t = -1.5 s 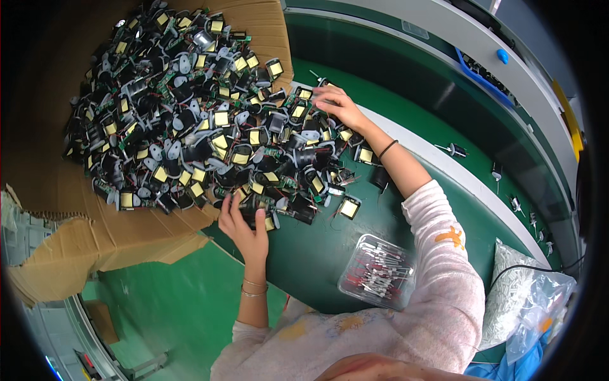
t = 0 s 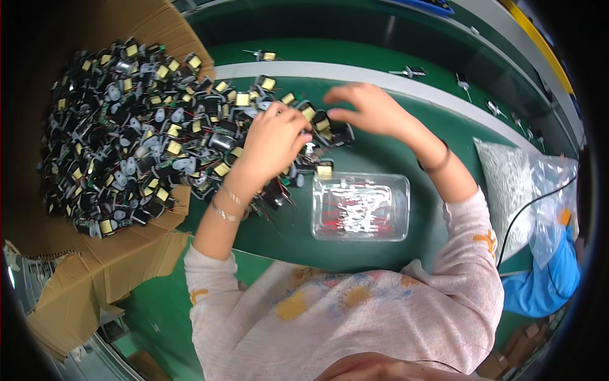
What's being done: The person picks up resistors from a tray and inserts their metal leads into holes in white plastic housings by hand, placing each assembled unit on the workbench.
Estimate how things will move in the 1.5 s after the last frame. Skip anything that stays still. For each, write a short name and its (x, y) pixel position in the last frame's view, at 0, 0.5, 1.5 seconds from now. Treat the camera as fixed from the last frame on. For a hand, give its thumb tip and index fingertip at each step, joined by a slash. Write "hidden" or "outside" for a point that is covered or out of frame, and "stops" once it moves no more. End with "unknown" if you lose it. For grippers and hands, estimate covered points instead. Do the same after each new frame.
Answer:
clear plastic tray of resistors: (361, 207) (383, 230) (374, 237)
bunch of black components with yellow pads: (281, 138) (289, 134) (357, 150)
left hand: (307, 140)/(307, 125) (302, 96)/(285, 84) (262, 62)/(254, 47)
right hand: (333, 125)/(326, 104) (408, 207)/(397, 198) (421, 132)/(424, 117)

